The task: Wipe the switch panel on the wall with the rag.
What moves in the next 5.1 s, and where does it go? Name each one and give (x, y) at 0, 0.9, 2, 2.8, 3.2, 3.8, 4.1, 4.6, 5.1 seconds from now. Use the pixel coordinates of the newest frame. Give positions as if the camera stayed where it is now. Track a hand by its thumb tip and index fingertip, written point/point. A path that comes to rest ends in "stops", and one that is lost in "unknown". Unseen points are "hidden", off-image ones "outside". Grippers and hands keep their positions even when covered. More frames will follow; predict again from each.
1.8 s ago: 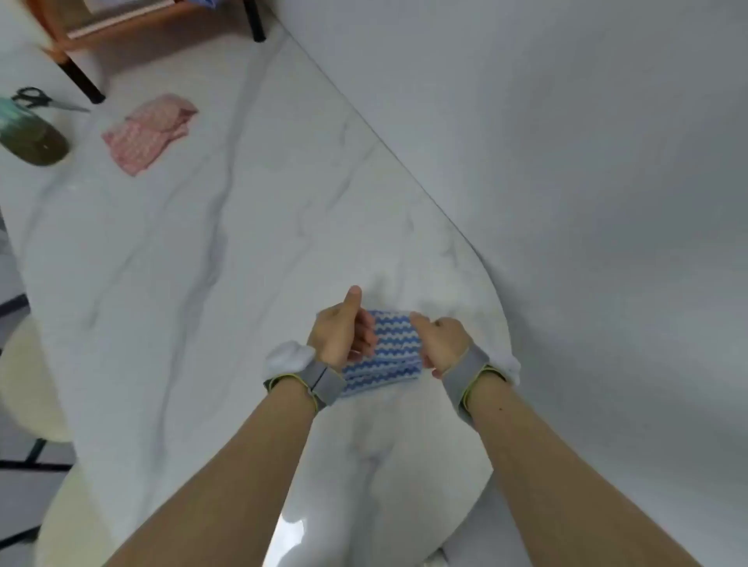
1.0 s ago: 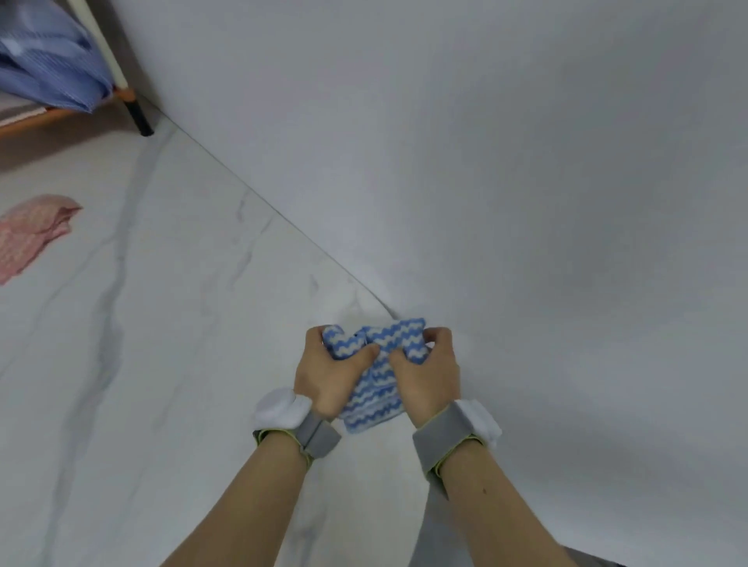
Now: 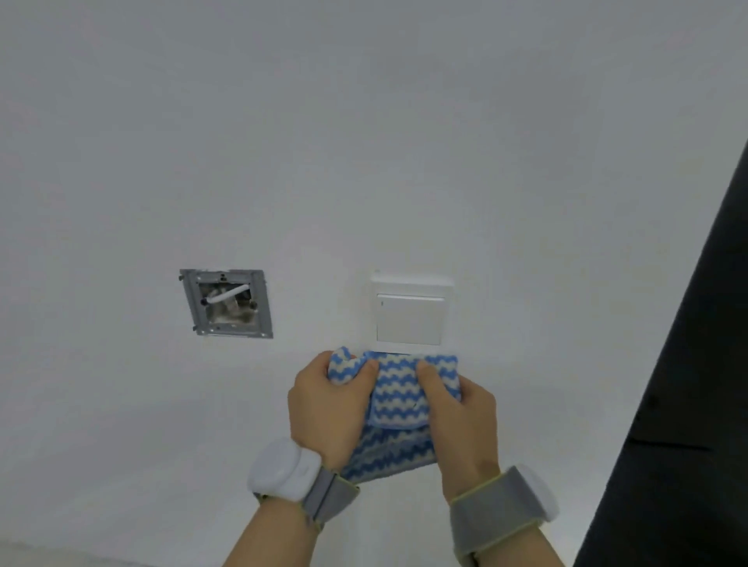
blue and white zigzag rag: (397, 414) (379, 399) (460, 391) (465, 402) (462, 450) (455, 465) (481, 378) (386, 277) (390, 278)
left hand: (371, 358)/(365, 368) (353, 345)/(360, 352) (369, 322)/(360, 330) (362, 286)/(362, 301) (361, 286)/(363, 301) (358, 286)/(362, 301) (360, 303)/(367, 305) stops
right hand: (413, 363)/(407, 389) (404, 365)/(393, 376) (468, 329)/(481, 334) (461, 301)/(468, 314) (453, 347)/(460, 362) (446, 364)/(454, 378) (459, 285)/(468, 288) (390, 271)/(390, 272) (401, 271)/(398, 270)

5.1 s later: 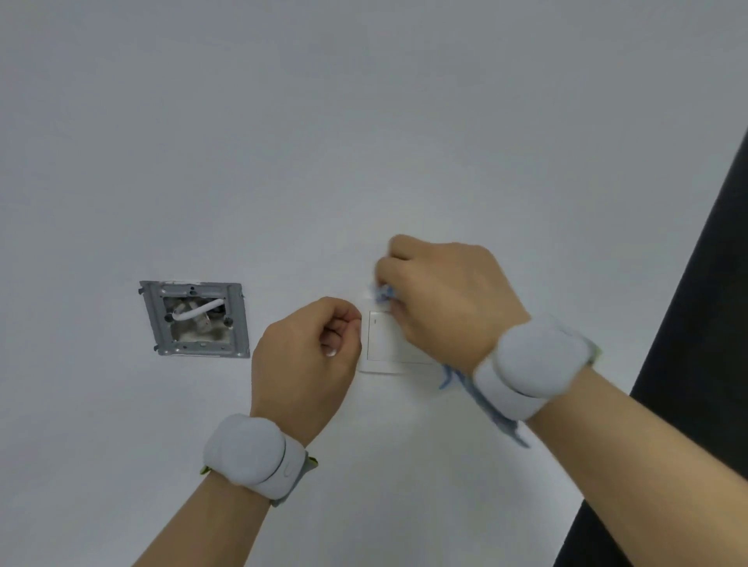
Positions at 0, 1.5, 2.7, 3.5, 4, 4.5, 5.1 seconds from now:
blue and white zigzag rag: (387, 293) (341, 354) (362, 386) (403, 481) (360, 468) (365, 469) (423, 476)
left hand: (352, 324)/(360, 325) (341, 291)/(342, 278) (351, 304)/(354, 302) (373, 385)/(375, 399) (351, 362)/(361, 367) stops
right hand: (399, 287)/(395, 285) (434, 374)/(471, 339) (439, 354)/(462, 355) (379, 382)/(379, 412) (360, 356)/(382, 380) (376, 357)/(391, 383) (425, 363)/(439, 391)

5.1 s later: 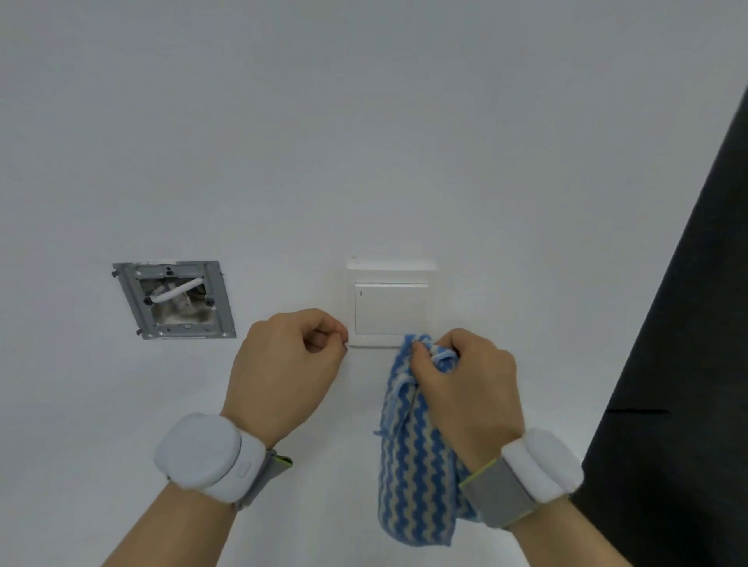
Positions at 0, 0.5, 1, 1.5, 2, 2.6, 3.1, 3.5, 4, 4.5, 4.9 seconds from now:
blue and white zigzag rag: (417, 447) (459, 434) (455, 384) (451, 376) (457, 382) (352, 384) (288, 285) (265, 274) (256, 272) (302, 354) (321, 376)
left hand: (335, 337)/(351, 342) (339, 308)/(348, 317) (339, 308)/(348, 315) (338, 310)/(347, 316) (337, 310)/(346, 315) (379, 271)/(390, 268) (416, 258)/(428, 261) (400, 258)/(406, 262) (409, 257)/(407, 260) (351, 265)/(354, 263) (336, 263)/(334, 270)
right hand: (415, 334)/(431, 362) (433, 330)/(447, 344) (439, 269)/(452, 295) (436, 259)/(451, 288) (442, 263)/(454, 294) (414, 334)/(440, 336) (416, 338)/(446, 351) (423, 333)/(451, 344) (426, 332)/(452, 338) (422, 332)/(448, 340) (412, 334)/(445, 342)

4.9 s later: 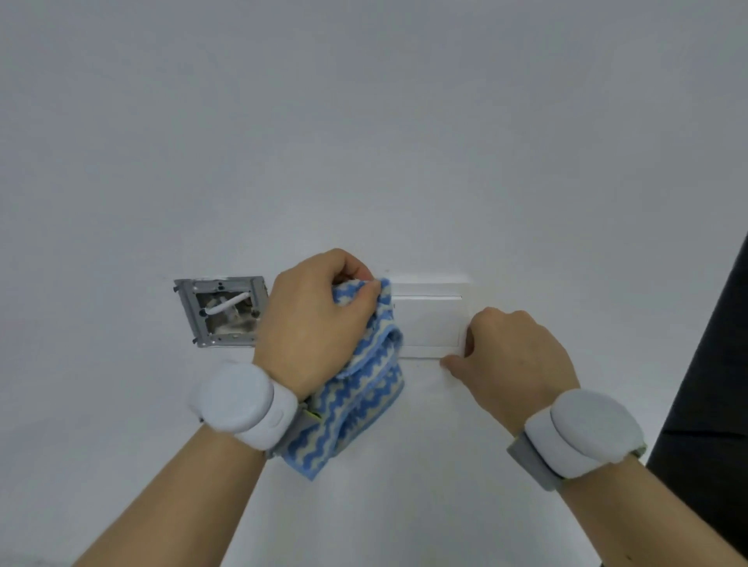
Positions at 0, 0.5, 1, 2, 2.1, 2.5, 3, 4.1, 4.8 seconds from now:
blue and white zigzag rag: (356, 386) (372, 421) (377, 419) (428, 415) (419, 406) (417, 366) (419, 359) (421, 399) (310, 475)
left hand: (370, 277)/(368, 284) (377, 323)/(377, 332) (376, 326)/(376, 335) (433, 358)/(419, 353) (412, 342)/(402, 361) (393, 303)/(383, 318) (393, 296)/(380, 311) (396, 342)/(380, 355) (289, 463)/(273, 460)
right hand: (446, 345)/(479, 355) (446, 347)/(476, 356) (447, 345)/(476, 354) (464, 319)/(463, 356) (468, 313)/(474, 348) (459, 310)/(471, 341) (461, 295)/(477, 325) (455, 345)/(471, 373) (329, 439)/(332, 435)

